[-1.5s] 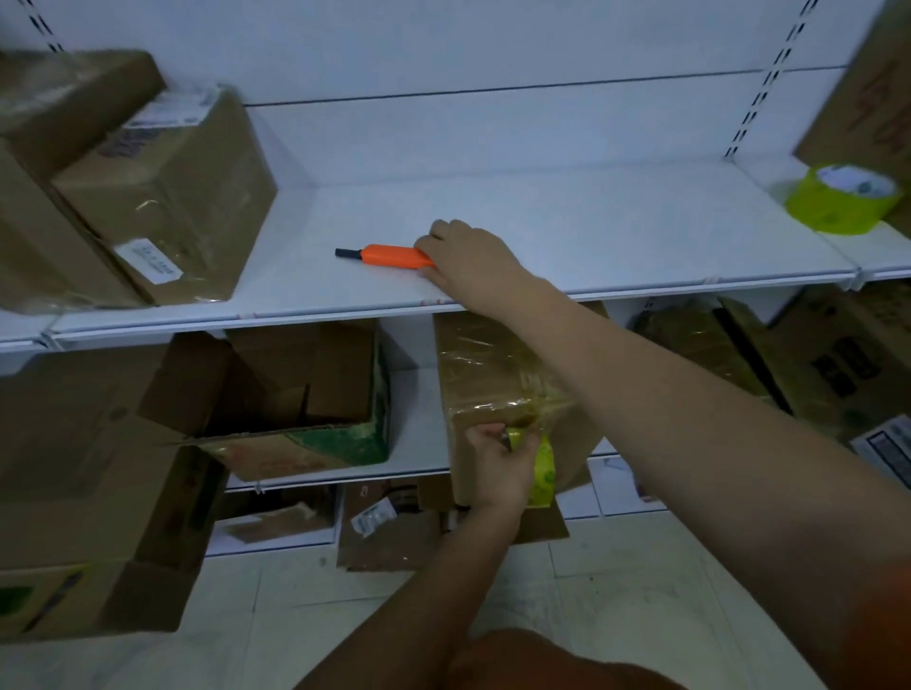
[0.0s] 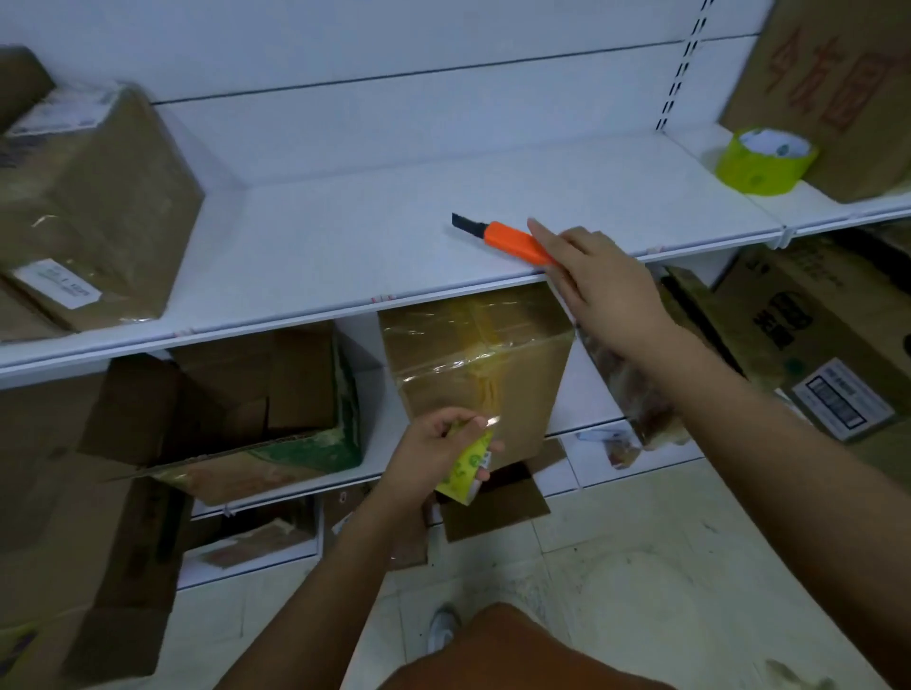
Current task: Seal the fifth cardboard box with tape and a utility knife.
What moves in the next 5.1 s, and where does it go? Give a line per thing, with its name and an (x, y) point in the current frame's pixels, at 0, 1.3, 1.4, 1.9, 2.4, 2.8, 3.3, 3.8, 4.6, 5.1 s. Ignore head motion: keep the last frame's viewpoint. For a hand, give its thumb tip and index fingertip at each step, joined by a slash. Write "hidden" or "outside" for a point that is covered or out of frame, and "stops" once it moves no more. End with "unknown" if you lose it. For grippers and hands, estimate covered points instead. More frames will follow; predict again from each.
orange utility knife: (524, 246) (524, 226) (524, 226) (524, 226) (524, 226) (524, 226) (524, 226) (518, 220) (619, 373) (637, 352)
yellow tape roll: (467, 467) (338, 394) (344, 394) (401, 390) (414, 401) (438, 413) (428, 429) (448, 441) (561, 436) (559, 438)
taped brown cardboard box: (481, 381) (481, 381) (481, 381) (481, 381) (494, 375) (498, 374) (493, 373) (489, 379) (513, 360) (506, 374)
left hand: (484, 420)/(489, 429) (362, 379)/(358, 342) (370, 382)/(369, 348) (414, 384)/(417, 322) (429, 391)/(431, 332) (462, 395)/(454, 337) (440, 390)/(443, 350) (468, 401)/(431, 354) (582, 403)/(505, 355) (577, 413)/(511, 361)
right hand: (548, 263)/(536, 222) (618, 300)/(621, 315) (613, 306)/(615, 322) (619, 322)/(621, 333) (573, 318)/(611, 300) (535, 337)/(578, 313) (447, 397)/(450, 347) (531, 225)/(545, 206) (582, 385)/(592, 406) (584, 365)/(611, 375)

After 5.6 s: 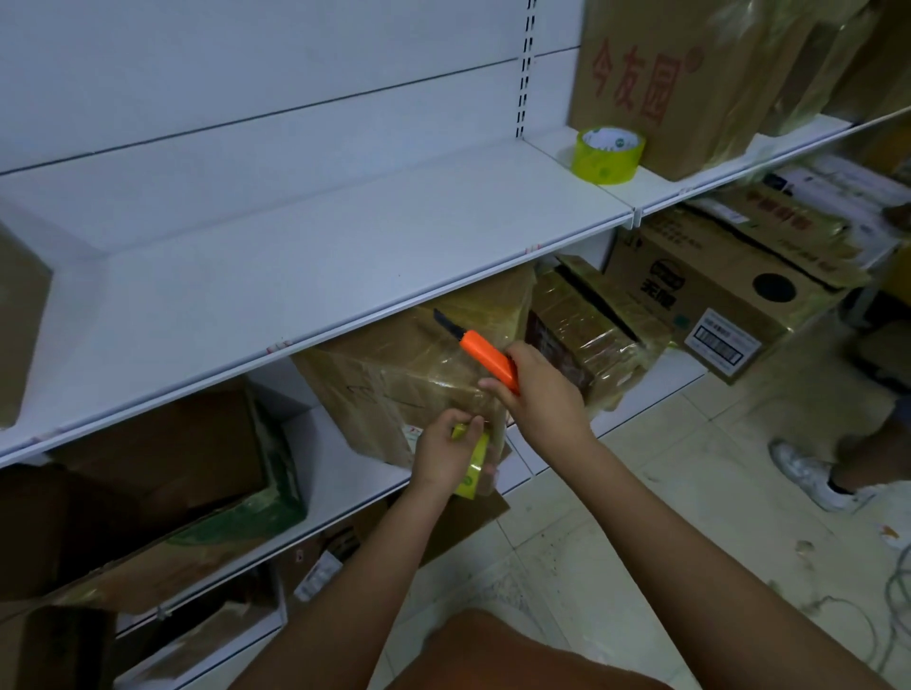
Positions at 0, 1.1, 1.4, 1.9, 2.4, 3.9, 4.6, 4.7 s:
orange utility knife: (490, 359) (534, 437) (433, 307) (336, 264) stops
yellow tape roll: (471, 461) (431, 489) (395, 445) (220, 424) (221, 446) (233, 421) stops
taped brown cardboard box: (424, 381) (424, 381) (424, 381) (424, 381) (424, 381) (476, 401) (397, 413) (397, 411)
left hand: (485, 417)/(483, 428) (444, 452)/(444, 463) (396, 411)/(402, 420) (217, 380)/(230, 373) (214, 388)/(178, 371) (391, 368)/(368, 337) (333, 397)/(273, 427) (323, 391)/(275, 410)
right hand: (478, 377)/(498, 354) (533, 443)/(522, 405) (446, 328)/(440, 295) (210, 325)/(208, 298) (187, 352)/(196, 354) (571, 360)/(558, 324) (441, 346)/(471, 311) (446, 332)/(471, 301)

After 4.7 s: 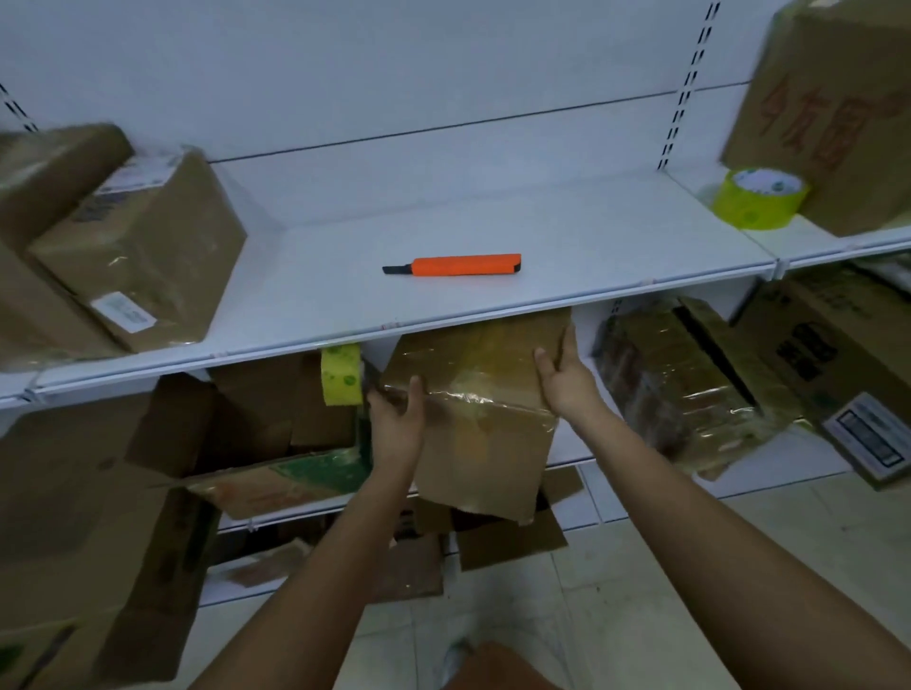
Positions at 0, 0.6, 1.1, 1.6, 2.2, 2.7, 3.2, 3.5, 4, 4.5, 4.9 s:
yellow tape roll: (342, 374) (342, 374) (327, 397) (276, 413) (410, 404) (368, 394) (382, 395) (395, 400) (429, 414) (438, 415) (426, 415)
taped brown cardboard box: (477, 408) (497, 406) (497, 406) (497, 406) (497, 406) (497, 406) (497, 406) (497, 406) (510, 399) (512, 397) (497, 397)
left hand: (417, 373)/(375, 379) (286, 371)/(281, 383) (331, 351)/(327, 375) (304, 355)/(304, 363) (427, 402)/(439, 353) (396, 397)/(396, 356) (409, 402)/(412, 359) (418, 403)/(431, 354) (457, 406)/(460, 353) (471, 403)/(466, 351) (460, 405)/(458, 354)
right hand: (539, 346)/(572, 323) (454, 327)/(439, 312) (393, 315)/(392, 293) (367, 308)/(366, 324) (512, 362)/(509, 368) (608, 365)/(603, 369) (596, 376)/(594, 381) (602, 380)/(633, 384) (604, 370)/(596, 333) (562, 374)/(554, 334) (489, 403)/(468, 373)

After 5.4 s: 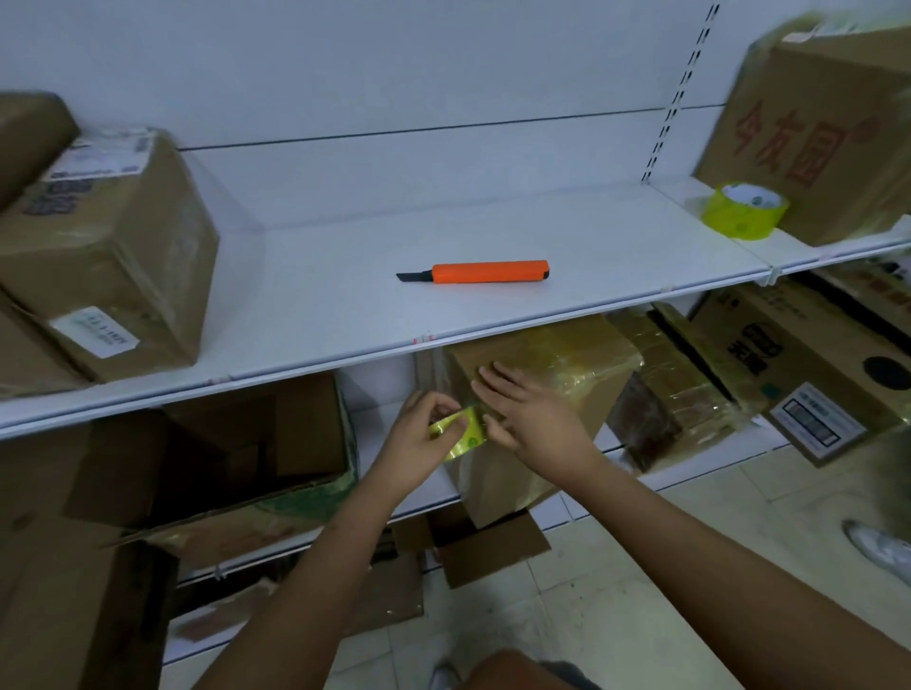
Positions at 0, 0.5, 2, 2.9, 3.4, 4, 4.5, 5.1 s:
orange utility knife: (477, 272) (492, 274) (591, 488) (571, 463) (584, 465) (514, 270) (481, 276) (481, 276)
yellow tape roll: (458, 431) (513, 450) (521, 476) (507, 474) (444, 539) (426, 435) (343, 420) (342, 419)
taped brown cardboard box: (534, 413) (553, 405) stops
left hand: (463, 420)/(459, 415) (533, 438)/(518, 408) (555, 456)/(558, 454) (535, 439)/(536, 444) (476, 496)/(479, 509) (427, 401)/(445, 401) (334, 388)/(346, 375) (329, 362)/(268, 332)
right hand: (491, 411)/(477, 384) (503, 278)/(521, 277) (589, 494)/(589, 440) (580, 472)/(570, 423) (585, 472)/(586, 420) (524, 283)/(528, 261) (338, 365)/(336, 354) (348, 328)/(342, 340)

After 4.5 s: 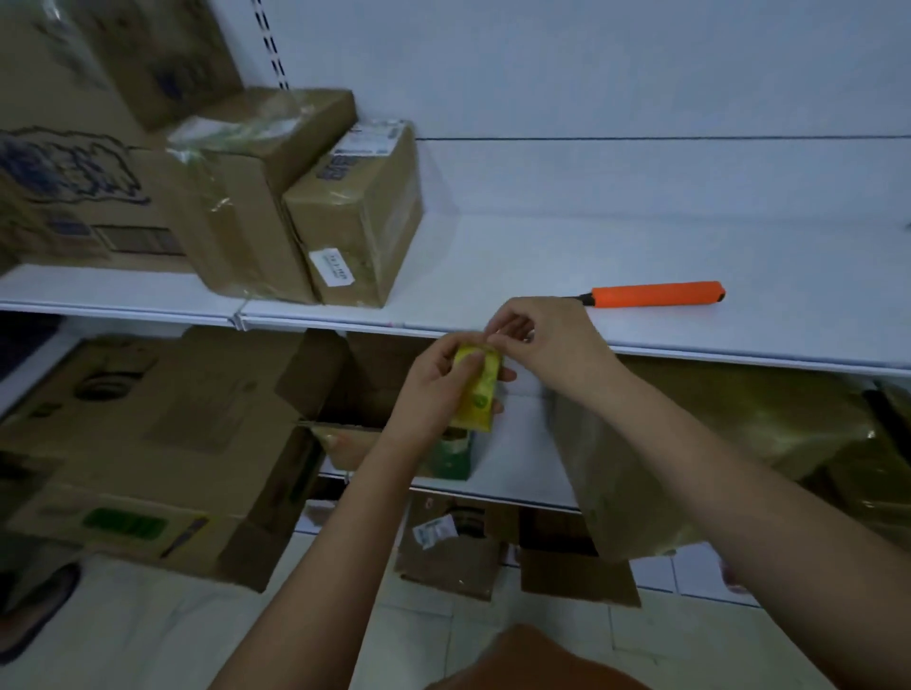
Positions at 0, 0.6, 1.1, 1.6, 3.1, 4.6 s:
taped brown cardboard box: (669, 448) (669, 448) (669, 448) (669, 448) (673, 444) (715, 605)
left hand: (477, 356)/(489, 350) (478, 335)/(439, 297) (478, 311)/(442, 291) (443, 281)/(428, 282) (598, 405)/(599, 412) (657, 513)/(650, 485)
right hand: (486, 339)/(486, 329) (502, 311)/(495, 320) (488, 309)/(495, 281) (651, 341)/(632, 329) (770, 448)/(774, 443) (869, 634)/outside

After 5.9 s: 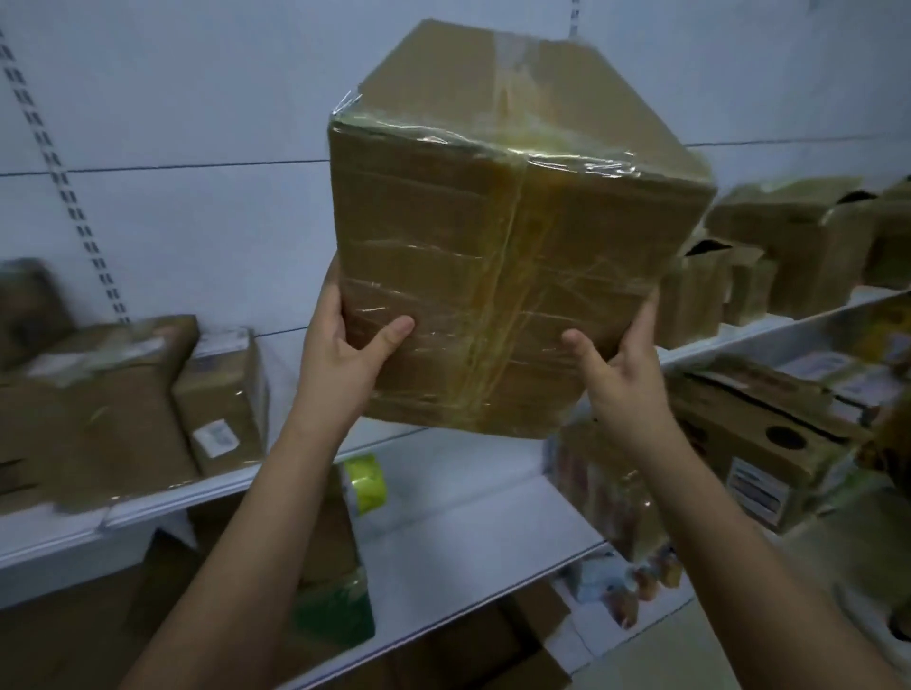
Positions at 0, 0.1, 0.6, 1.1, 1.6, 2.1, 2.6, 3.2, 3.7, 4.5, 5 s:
orange utility knife: hidden hidden hidden (477, 376) (473, 384) (620, 319) (631, 256) (523, 317) (543, 367) (559, 333) (541, 332)
taped brown cardboard box: (505, 242) (452, 263) (404, 336) (394, 326) (407, 326) (517, 325) (532, 302) (440, 346) (428, 335) (487, 335) (424, 340)
left hand: (411, 315)/(367, 259) (363, 336)/(315, 279) (345, 368)/(287, 294) (326, 347)/(282, 289) (344, 351)/(293, 300) (479, 339)/(444, 268) (474, 363)/(423, 337) (415, 304)/(350, 227) (322, 312)/(263, 263) (424, 332)/(388, 290) (309, 341)/(278, 301)
right hand: (561, 329)/(630, 263) (507, 335)/(567, 277) (455, 382)/(487, 330) (458, 395)/(454, 380) (479, 377)/(488, 385) (625, 300)/(592, 317) (622, 255)/(603, 257) (511, 322)/(506, 315) (532, 361)/(529, 377) (549, 320)/(542, 333) (525, 312)/(534, 333)

